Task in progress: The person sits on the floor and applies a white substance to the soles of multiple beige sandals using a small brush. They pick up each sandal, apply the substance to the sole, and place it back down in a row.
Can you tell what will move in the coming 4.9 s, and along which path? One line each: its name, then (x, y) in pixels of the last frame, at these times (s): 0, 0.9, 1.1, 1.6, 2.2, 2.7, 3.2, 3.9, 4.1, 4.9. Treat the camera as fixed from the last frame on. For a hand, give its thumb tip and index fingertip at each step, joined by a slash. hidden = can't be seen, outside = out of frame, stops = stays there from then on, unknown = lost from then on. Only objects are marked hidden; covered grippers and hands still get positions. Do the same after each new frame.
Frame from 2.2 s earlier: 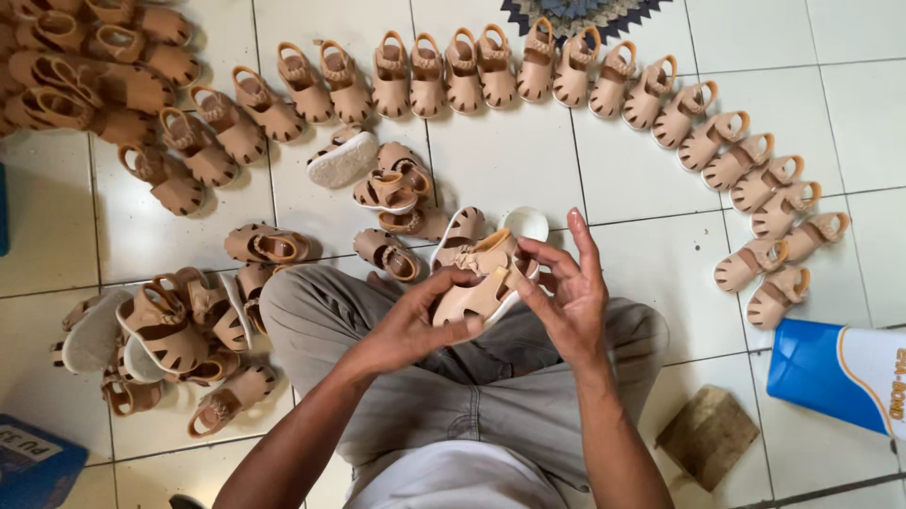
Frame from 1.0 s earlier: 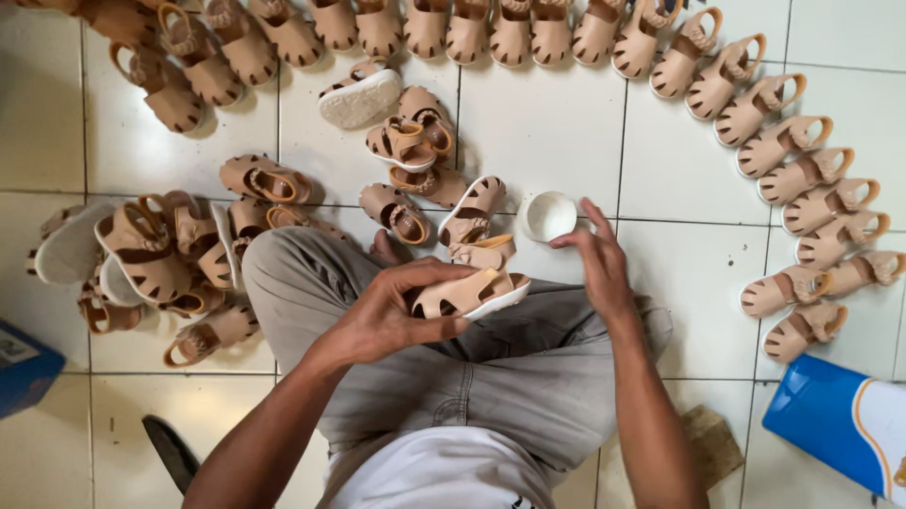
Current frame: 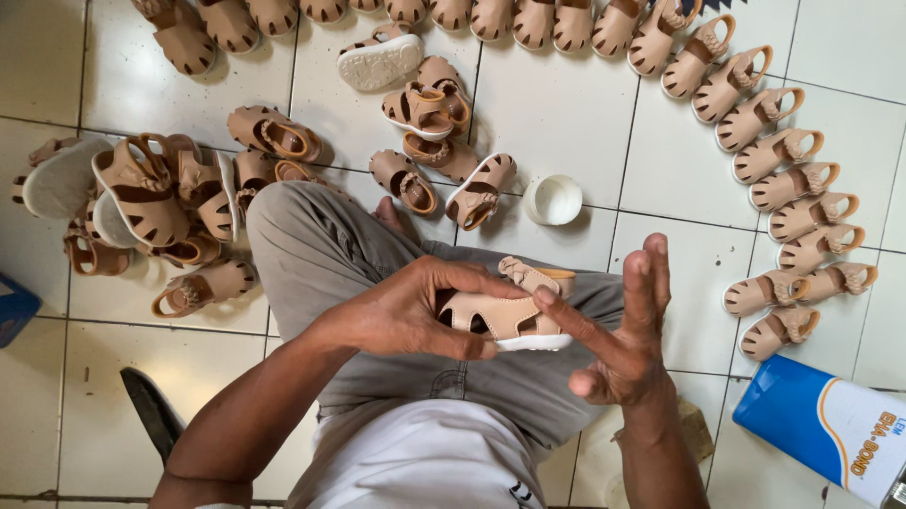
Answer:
beige sandal with white sole: (505, 312) (501, 324) (496, 327) (488, 299) (492, 251) (453, 234) (464, 223) (474, 254) (477, 259) (454, 251)
left hand: (489, 356)/(529, 302) (481, 366)/(517, 320) (476, 372)/(493, 337) (444, 259)/(471, 256) (458, 207)/(461, 188) (420, 186)/(438, 189) (420, 176)/(445, 168) (448, 216)/(460, 191) (454, 222)/(463, 193) (420, 205)/(439, 186)
right hand: (576, 388)/(546, 298) (580, 360)/(565, 278) (552, 318)/(574, 238) (534, 341)/(577, 279) (529, 278)/(586, 227) (521, 220)/(537, 205) (557, 241)/(557, 235) (515, 323)/(508, 308) (513, 321)/(506, 308) (529, 225)/(551, 204)

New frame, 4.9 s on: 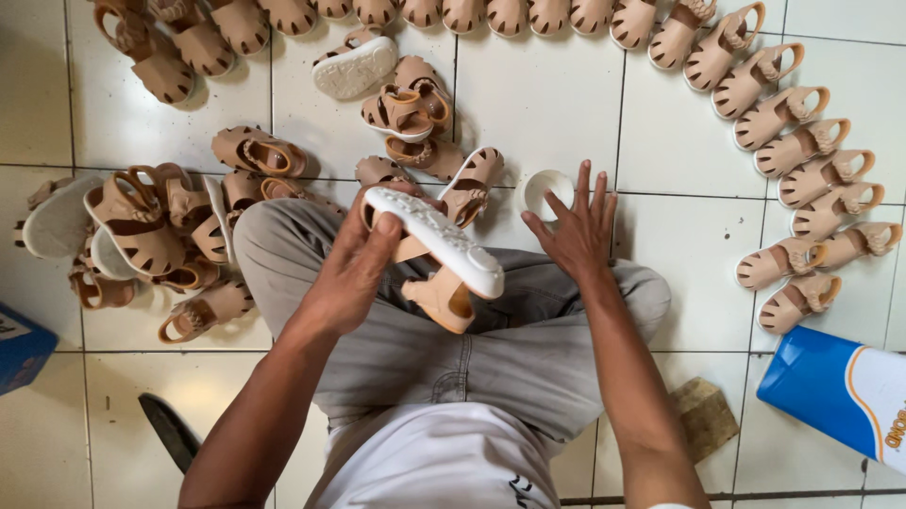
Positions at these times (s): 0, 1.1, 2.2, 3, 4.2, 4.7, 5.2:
beige sandal with white sole: (435, 254) (444, 250) (414, 261) (431, 252) (437, 259) (468, 274) (497, 262)
left hand: (393, 212)/(414, 190) (412, 217)/(427, 190) (385, 217)/(408, 191) (386, 216)/(406, 196) (406, 219)/(420, 197) (438, 279)/(421, 228) (491, 336)/(506, 299)
right hand: (523, 216)/(545, 192) (512, 316)/(489, 296) (565, 289)/(561, 273) (533, 239)/(546, 225) (519, 326)/(499, 299) (518, 256)/(543, 198) (537, 221)/(551, 179)

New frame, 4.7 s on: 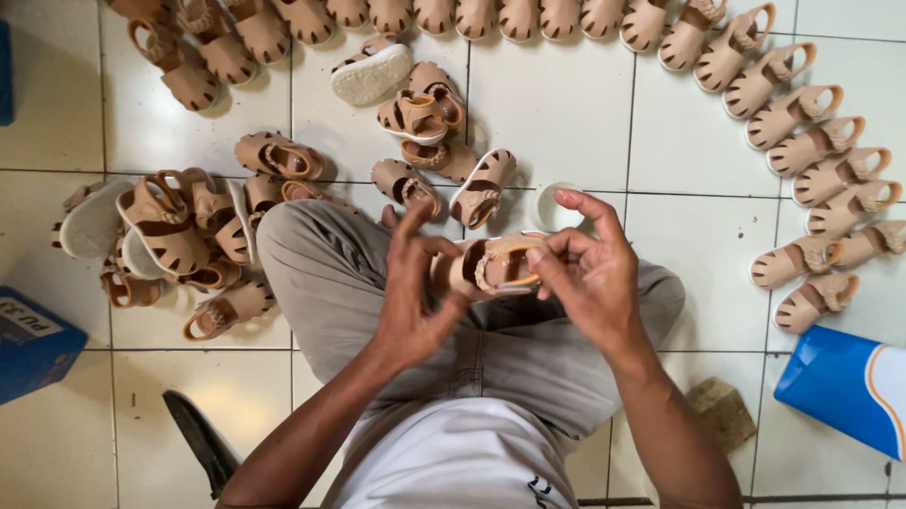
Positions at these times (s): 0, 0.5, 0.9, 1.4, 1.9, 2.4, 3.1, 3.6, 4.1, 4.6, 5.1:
beige sandal with white sole: (488, 269) (516, 258) (512, 279) (639, 233) (735, 240) (774, 233) (781, 225) stops
beige sandal with white sole: (483, 188) (483, 188) (483, 188) (483, 188) (483, 188) (483, 188) (486, 179) (488, 249) (484, 259) (488, 235) (468, 247)
left hand: (457, 276)/(440, 228) (509, 332)/(523, 296) (491, 321)/(511, 242) (597, 259)/(599, 226) (474, 250)/(484, 242) (450, 240)/(456, 242) (424, 235)/(428, 224) (482, 249)/(474, 201) (476, 240)/(464, 207) (502, 275)/(495, 215) (471, 267)/(475, 234)
right hand: (534, 253)/(559, 197) (553, 220)/(566, 179) (569, 234)/(569, 194) (608, 256)/(679, 250) (688, 248)/(768, 265) (730, 239)/(810, 248) (482, 217)/(462, 177) (517, 190)/(532, 147) (518, 228)/(565, 170) (506, 235)/(537, 171) (535, 223)/(559, 199)

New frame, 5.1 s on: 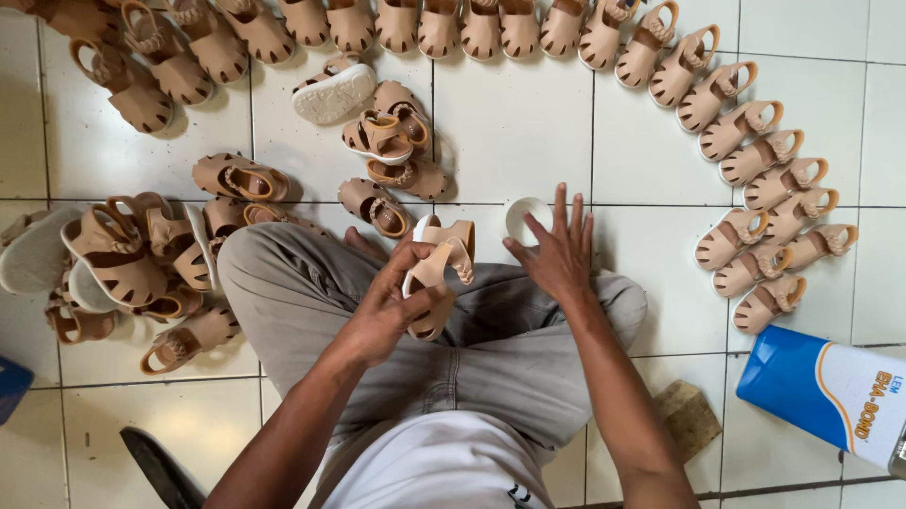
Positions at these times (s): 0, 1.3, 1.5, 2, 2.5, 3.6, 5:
beige sandal with white sole: (436, 274) (455, 283) (451, 285) (427, 286) (432, 285) (445, 289) (451, 280)
left hand: (441, 293)/(443, 260) (456, 322)/(471, 270) (453, 318)/(465, 268) (432, 308)/(434, 263) (436, 309)/(437, 263) (451, 314)/(463, 264) (449, 295)/(434, 220)
right hand: (503, 241)/(525, 216) (495, 336)/(483, 250) (530, 268)/(540, 222) (526, 250)/(530, 245) (495, 231)/(513, 214) (483, 335)/(466, 262) (475, 287)/(512, 218)

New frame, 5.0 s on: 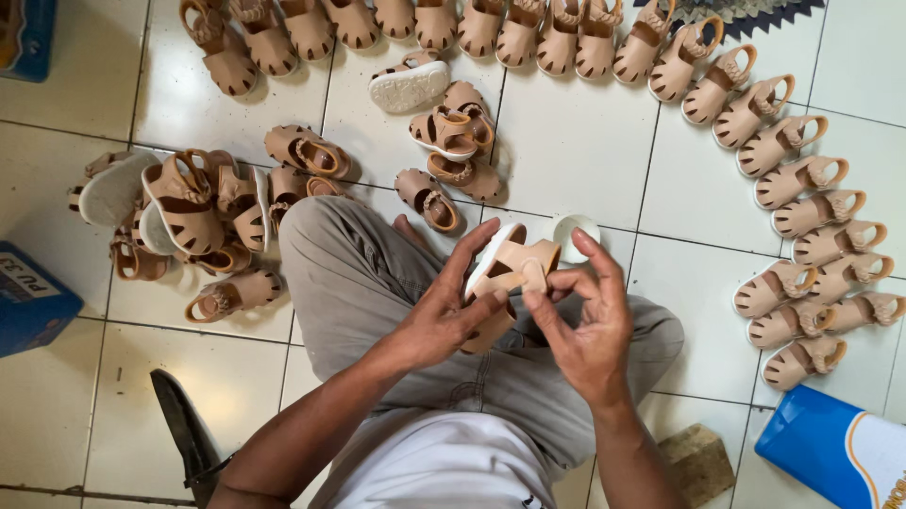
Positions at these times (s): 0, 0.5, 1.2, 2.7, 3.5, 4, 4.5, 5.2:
beige sandal with white sole: (505, 283) (496, 314) (489, 229) (506, 208) (505, 219) (484, 211) stops
left hand: (505, 297)/(499, 223) (450, 244)/(480, 241) (474, 242)/(459, 196) (486, 193)/(480, 195) (485, 202)/(475, 203) (459, 195)/(460, 199) (450, 186)/(478, 197) (469, 201)/(471, 202)
right hand: (530, 294)/(579, 233) (536, 284)/(541, 226) (560, 256)/(614, 215) (539, 279)/(522, 245) (520, 278)/(519, 263) (568, 276)/(576, 253) (539, 237)/(552, 242) (527, 275)/(516, 252)

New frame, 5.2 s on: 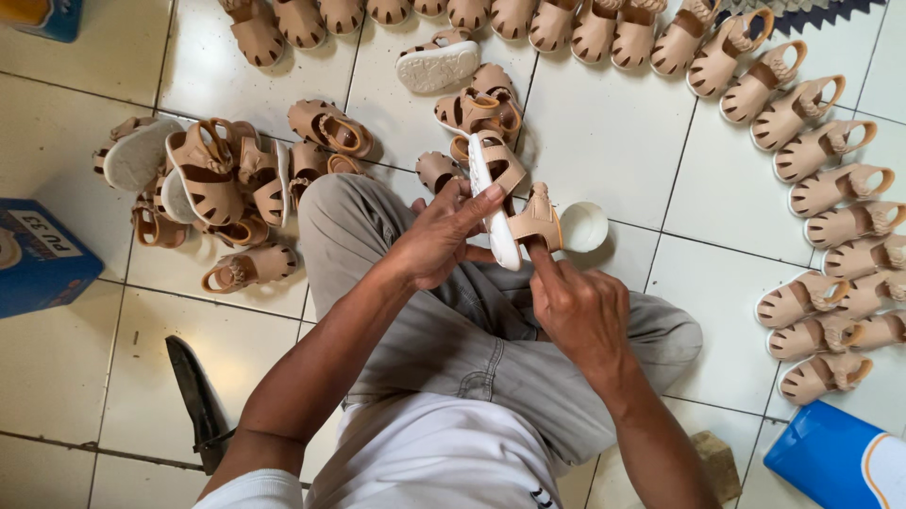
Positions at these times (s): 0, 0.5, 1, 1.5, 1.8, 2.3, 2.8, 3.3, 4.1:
beige sandal with white sole: (510, 199) (508, 205) (536, 286) (612, 295) (738, 264) (767, 281) (795, 266) (802, 255) (802, 255)
beige sandal with white sole: (439, 174) (439, 174) (439, 174) (439, 174) (439, 174) (439, 174) (439, 174) (439, 174) (513, 284)
left hand: (493, 187)/(494, 189) (493, 202)/(488, 184) (514, 260)/(526, 243) (573, 264)/(569, 241) (546, 234)/(535, 216) (473, 214)/(474, 214) (488, 215)/(484, 199) (436, 153)/(431, 135) (484, 246)/(538, 257)
right hand: (546, 268)/(536, 244) (545, 280)/(545, 263) (552, 289)/(594, 224) (624, 302)/(669, 247) (731, 278)/(789, 230) (709, 287)/(791, 302) (734, 265)/(810, 270) (477, 226)/(494, 175) (563, 289)/(570, 234)

